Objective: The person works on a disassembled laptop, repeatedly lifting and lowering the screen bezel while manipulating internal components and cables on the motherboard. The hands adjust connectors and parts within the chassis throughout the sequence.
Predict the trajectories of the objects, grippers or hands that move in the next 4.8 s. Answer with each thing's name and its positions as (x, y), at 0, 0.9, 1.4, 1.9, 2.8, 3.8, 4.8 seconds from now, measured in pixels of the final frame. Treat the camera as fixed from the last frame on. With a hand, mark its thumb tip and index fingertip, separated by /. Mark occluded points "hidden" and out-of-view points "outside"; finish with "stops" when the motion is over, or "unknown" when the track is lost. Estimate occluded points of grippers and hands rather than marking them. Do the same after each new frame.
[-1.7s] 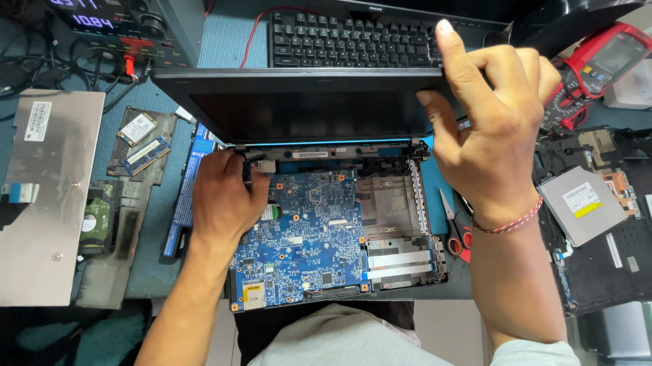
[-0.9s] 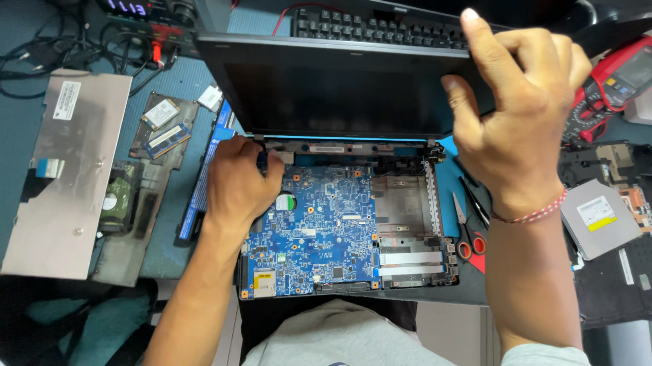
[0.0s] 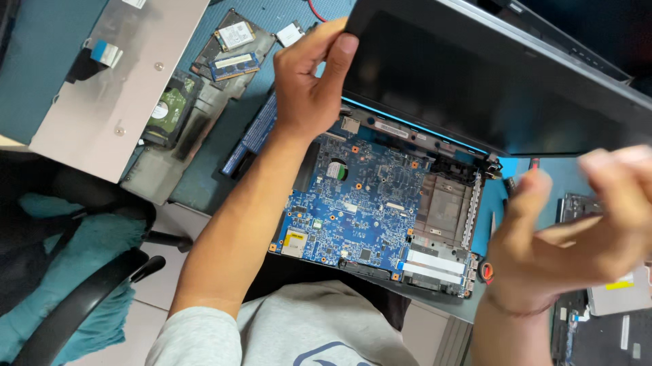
open disassembled laptop: (407, 150) (385, 152) (371, 149) (370, 147) (381, 151) (385, 146) (389, 144)
left hand: (349, 45)/(361, 21) (345, 56)/(355, 25) (336, 59)/(338, 52) stops

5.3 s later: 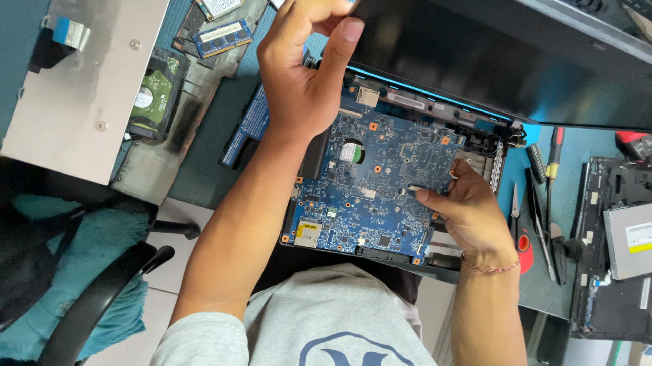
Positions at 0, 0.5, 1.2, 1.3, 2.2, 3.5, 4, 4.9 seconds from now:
open disassembled laptop: (420, 123) (428, 119) (441, 119) (440, 118) (437, 124) (440, 128) (441, 108) (399, 94)
left hand: (349, 25)/(350, 13) (351, 23)/(352, 15) (354, 24)/(352, 17) (355, 25)/(353, 17) (355, 31)/(352, 18) (356, 29)/(352, 23) (355, 23)/(352, 16) (346, 18)/(324, 20)
right hand: (418, 195)/(427, 160) (416, 189)/(431, 156) (418, 189)/(434, 156) (417, 188)/(431, 154) (418, 193)/(448, 158) (314, 235)/(315, 218) (362, 158)/(388, 110) (365, 144)/(391, 113)

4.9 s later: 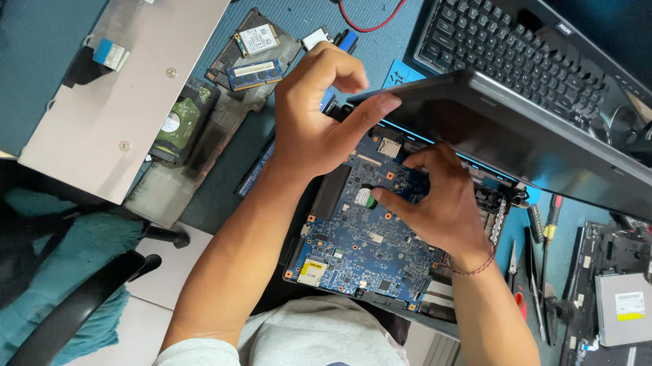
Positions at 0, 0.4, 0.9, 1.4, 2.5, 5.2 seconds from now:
open disassembled laptop: (428, 171) (425, 176) (423, 178) (418, 182) (405, 192) (434, 171)
left hand: (388, 98)/(364, 92) (392, 104)/(341, 133) (393, 100)/(329, 133) (388, 104)/(326, 134) (381, 119)/(346, 97) (362, 109)/(357, 110)
right hand: (378, 193)/(407, 168) (380, 186)/(406, 166) (380, 184)/(406, 168) (381, 183)/(403, 167) (307, 278)/(313, 262) (350, 283)/(325, 247)

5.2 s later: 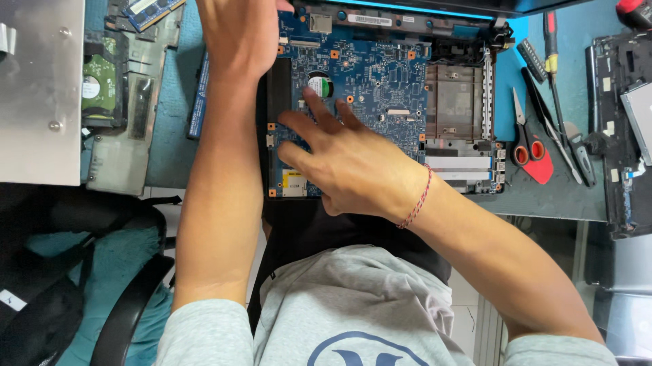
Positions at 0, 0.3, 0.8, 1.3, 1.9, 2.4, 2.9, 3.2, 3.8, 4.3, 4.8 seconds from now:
left hand: (282, 2)/(277, 6) outside/(278, 21) outside/(292, 12) outside/(284, 2) outside outside outside outside outside/(285, 7) outside outside
right hand: (337, 185)/(292, 153) (337, 196)/(321, 158) (390, 209)/(387, 207) (372, 211)/(391, 189) (325, 202)/(371, 176) (325, 198)/(366, 174) (335, 199)/(366, 173) (353, 196)/(364, 172) (360, 191)/(363, 196) stops

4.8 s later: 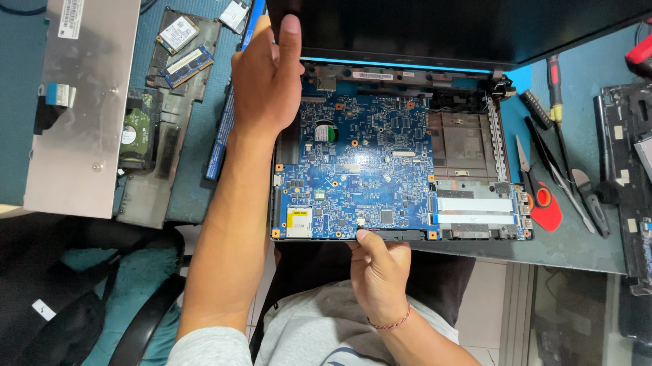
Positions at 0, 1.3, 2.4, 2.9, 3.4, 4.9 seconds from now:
left hand: (294, 33)/(288, 53) (302, 35)/(289, 47) (302, 37)/(293, 45) (304, 35)/(301, 37) (299, 29)/(277, 57) (297, 24)/(284, 32)
right hand: (360, 231)/(366, 236) (393, 227)/(381, 252) (386, 232)/(384, 258) (382, 230)/(383, 255) (377, 232)/(374, 252) (294, 95)/(302, 80)

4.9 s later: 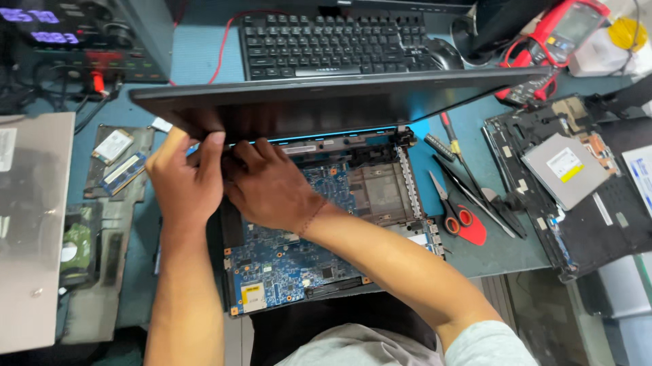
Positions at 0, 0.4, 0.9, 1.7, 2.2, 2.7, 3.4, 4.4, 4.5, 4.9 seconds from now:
left hand: (217, 132)/(207, 138) (208, 130)/(209, 137) (207, 133)/(211, 141) (203, 135)/(211, 142) (202, 136)/(197, 158) (205, 135)/(199, 156) (205, 136)/(200, 155) (208, 143)/(211, 151) (206, 144)/(211, 138) (217, 146)/(218, 141)
right hand: (227, 185)/(233, 169) (229, 182)/(235, 169) (230, 187)/(234, 173) (323, 179)/(327, 173) (352, 182)/(353, 190) (350, 185)/(356, 188) (352, 187)/(351, 184) (419, 126)/(420, 124) stops

